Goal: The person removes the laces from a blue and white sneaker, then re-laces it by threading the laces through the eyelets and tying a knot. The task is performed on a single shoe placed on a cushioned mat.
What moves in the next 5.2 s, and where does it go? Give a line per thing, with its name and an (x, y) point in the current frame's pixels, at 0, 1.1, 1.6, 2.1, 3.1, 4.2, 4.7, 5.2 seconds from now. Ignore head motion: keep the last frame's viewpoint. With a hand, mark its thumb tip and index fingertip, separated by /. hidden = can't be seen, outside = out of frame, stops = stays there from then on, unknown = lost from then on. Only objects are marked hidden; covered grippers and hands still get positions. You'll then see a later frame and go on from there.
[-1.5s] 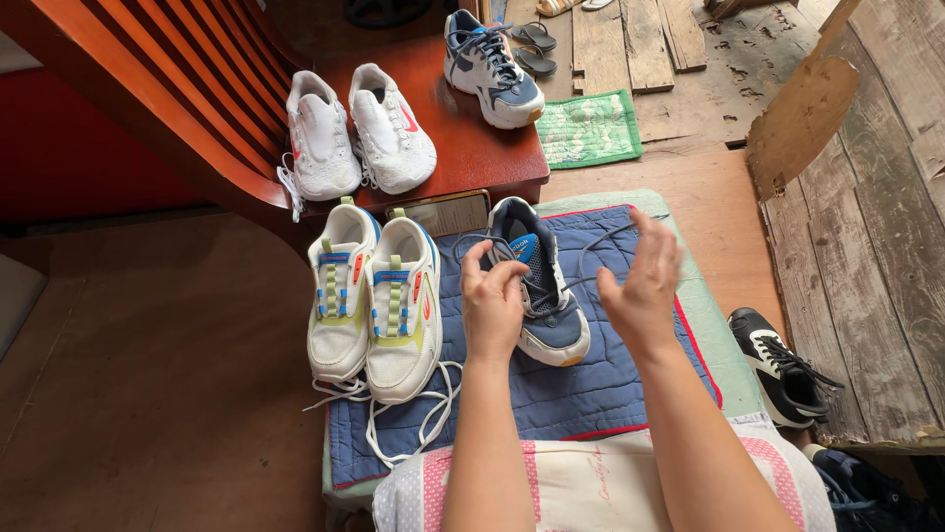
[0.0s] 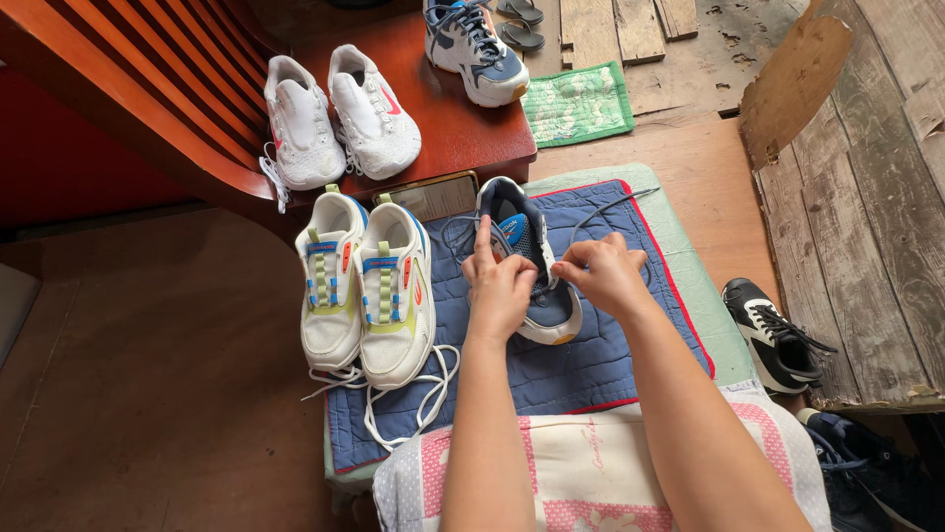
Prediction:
blue-grey shoelace: (543, 272) (546, 274) (546, 273) (545, 273) (542, 275) (517, 231) (504, 244) (523, 247)
left hand: (534, 275)/(534, 275) (524, 273)/(527, 271) (539, 275)/(541, 269) (537, 275)/(538, 270) (519, 266)/(521, 257) (473, 222)/(463, 194) (473, 229)/(458, 198) (443, 229)/(438, 207)
right hand: (552, 269)/(562, 273) (559, 266)/(559, 257) (558, 267)/(558, 263) (554, 271)/(554, 262) (554, 262)/(557, 257) (557, 235)/(542, 219) (525, 273)/(513, 245) (546, 252)/(530, 234)

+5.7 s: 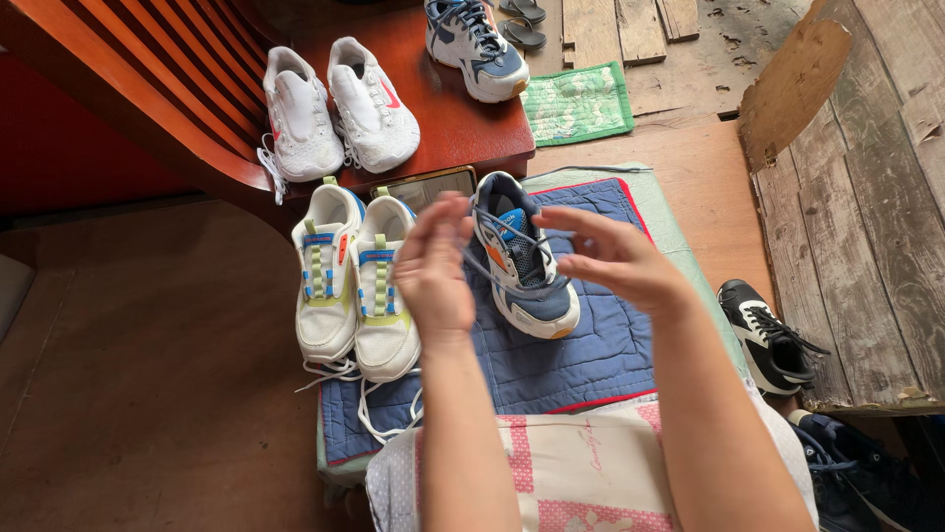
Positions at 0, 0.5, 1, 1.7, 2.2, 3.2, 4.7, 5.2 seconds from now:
blue-grey shoelace: (520, 254) (526, 250) (525, 270) (539, 260) (511, 269) (514, 275) (514, 270) (505, 279)
left hand: (445, 224)/(441, 201) (529, 234)/(537, 214) (440, 237)/(419, 211) (534, 260)/(531, 253) (495, 281)/(496, 277) (506, 283)/(503, 282) (495, 275)/(492, 271) (478, 284)/(489, 280)
right hand: (560, 275)/(543, 229) (543, 245)/(537, 247) (591, 292)/(596, 292) (548, 239)/(546, 234) (527, 268)/(524, 265) (528, 283)/(518, 281) (531, 253)/(528, 235) (519, 247)/(507, 219)

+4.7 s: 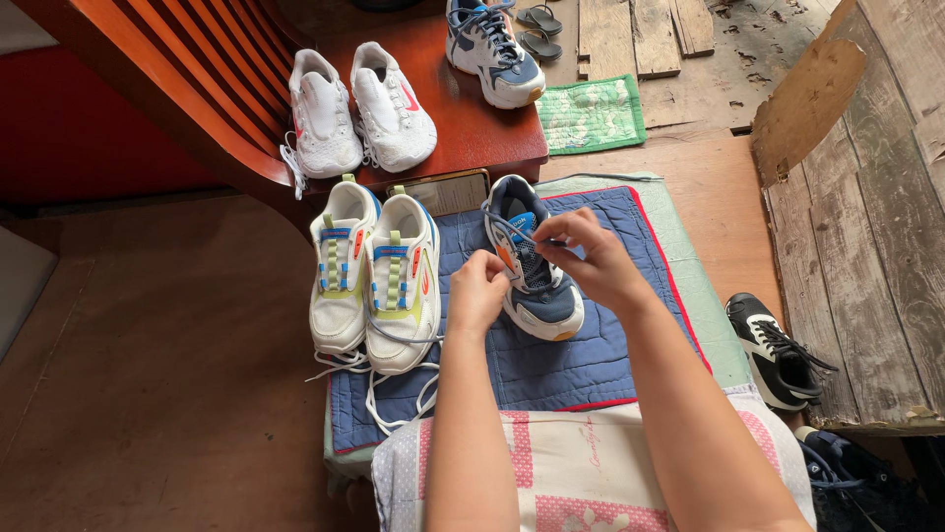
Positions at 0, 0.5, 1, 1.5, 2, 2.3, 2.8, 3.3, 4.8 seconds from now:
blue-grey shoelace: (523, 269) (513, 278) (498, 274) (495, 271) (497, 267) (501, 264) (499, 271) stops
left hand: (503, 274)/(500, 271) (486, 283)/(498, 279) (464, 273)/(458, 281) (455, 257)/(455, 249) (445, 249)/(447, 255) (493, 255)/(470, 257) (477, 252)/(474, 256) (478, 250)/(479, 258) (494, 263)/(487, 267)
right hand: (541, 252)/(537, 235) (529, 246)/(517, 219) (536, 246)/(521, 219) (535, 269)/(517, 227) (542, 273)/(519, 230) (538, 265)/(528, 256) (533, 270)/(528, 268) (534, 289)/(532, 284) (520, 284)/(521, 288)

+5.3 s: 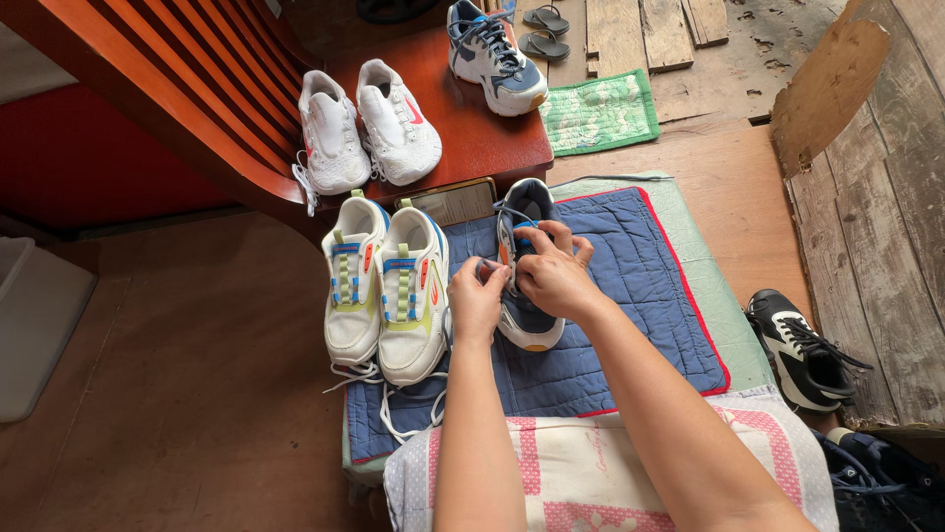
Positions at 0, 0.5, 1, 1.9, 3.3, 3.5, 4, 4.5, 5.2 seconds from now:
blue-grey shoelace: (509, 275) (509, 277) (514, 277) (523, 283) (529, 251) (536, 246) (534, 258) (535, 259) (531, 282)
left hand: (507, 269)/(501, 272) (500, 260)/(489, 273) (504, 264)/(487, 271) (524, 278)/(501, 269) (527, 224)/(518, 211) (539, 208)/(520, 212) (535, 224)/(519, 223) (519, 220)/(520, 211) (516, 283)/(506, 275)
right hand: (522, 281)/(524, 285) (531, 282)/(526, 287) (559, 270)/(569, 252) (549, 299)/(544, 280) (549, 301)/(543, 212) (554, 293)/(550, 204) (556, 257)/(560, 225) (542, 244)/(549, 235) (566, 251)/(556, 228)

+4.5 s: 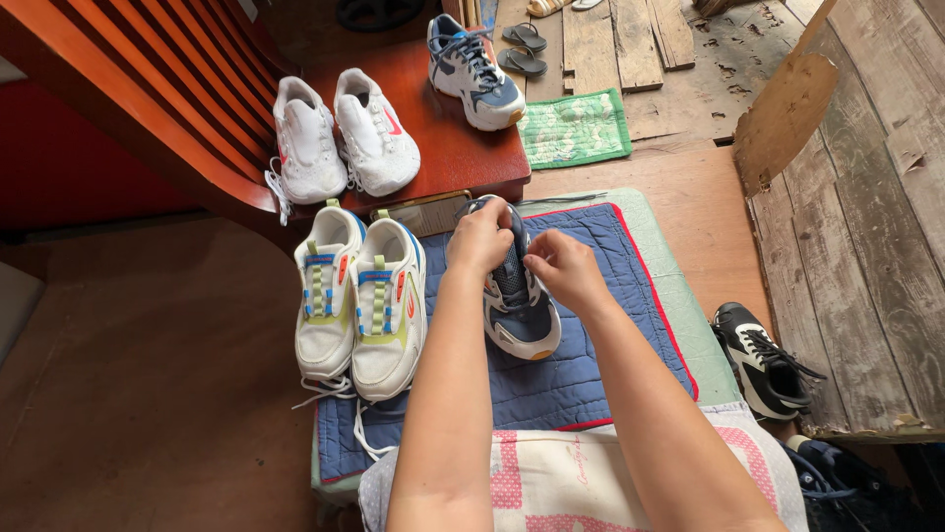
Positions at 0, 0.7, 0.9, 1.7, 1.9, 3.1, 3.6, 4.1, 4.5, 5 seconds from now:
blue-grey shoelace: (518, 272) (514, 295) (511, 297) (500, 286) (511, 283) (517, 285) (524, 289) (518, 282) (521, 261) (517, 258)
left hand: (503, 234)/(503, 224) (499, 296)/(489, 288) (491, 296)/(485, 291) (491, 274)/(500, 264) (476, 264)/(481, 257) (500, 289)/(513, 282) (519, 293)/(520, 284) (491, 279)/(498, 288) (482, 281)/(506, 259) (477, 265)/(487, 253)
right hand: (525, 257)/(532, 249) (549, 265)/(539, 242) (533, 289)/(529, 257) (509, 290)/(496, 274) (526, 275)/(515, 268) (541, 278)/(539, 270) (536, 284)/(537, 290) (552, 285)/(549, 284) (563, 242)/(558, 242) (588, 225)/(584, 223)

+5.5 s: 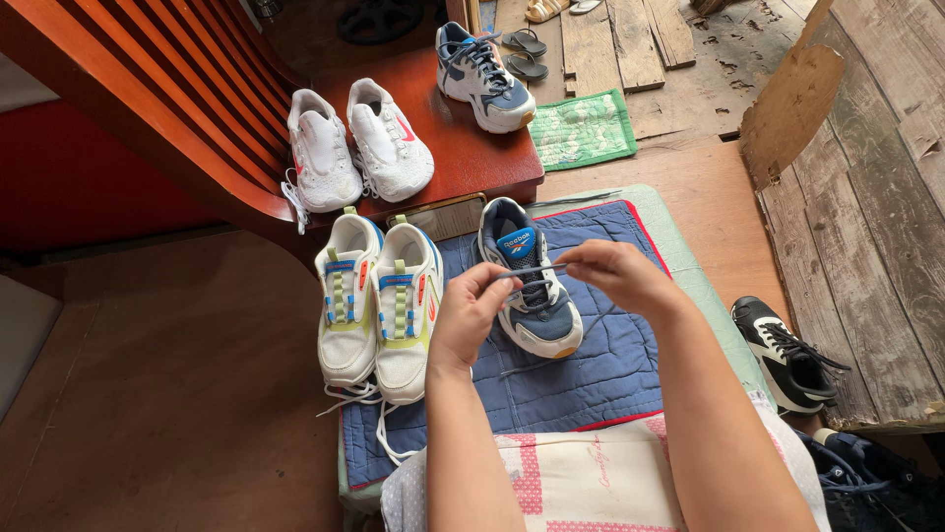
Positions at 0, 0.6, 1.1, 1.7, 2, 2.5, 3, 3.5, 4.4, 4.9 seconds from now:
blue-grey shoelace: (533, 270) (531, 271) (519, 277) (526, 277) (525, 285) (541, 283) (542, 283) (545, 285) stops
left hand: (510, 280)/(519, 285) (478, 263)/(483, 254) (433, 261)/(443, 259) (524, 265)/(524, 256) (513, 259)/(512, 262) (537, 273)/(533, 276) (537, 275)/(533, 277) (541, 277)/(539, 279) (538, 282)/(539, 269) (531, 275)/(532, 269)
right hand: (568, 271)/(560, 266) (588, 253)/(584, 260) (582, 265)/(580, 261) (535, 267)/(537, 253) (538, 268)/(551, 256) (549, 268)/(550, 263) (550, 269)/(550, 265) (556, 276)/(551, 265) (551, 278)/(553, 269) (671, 208)/(689, 192)

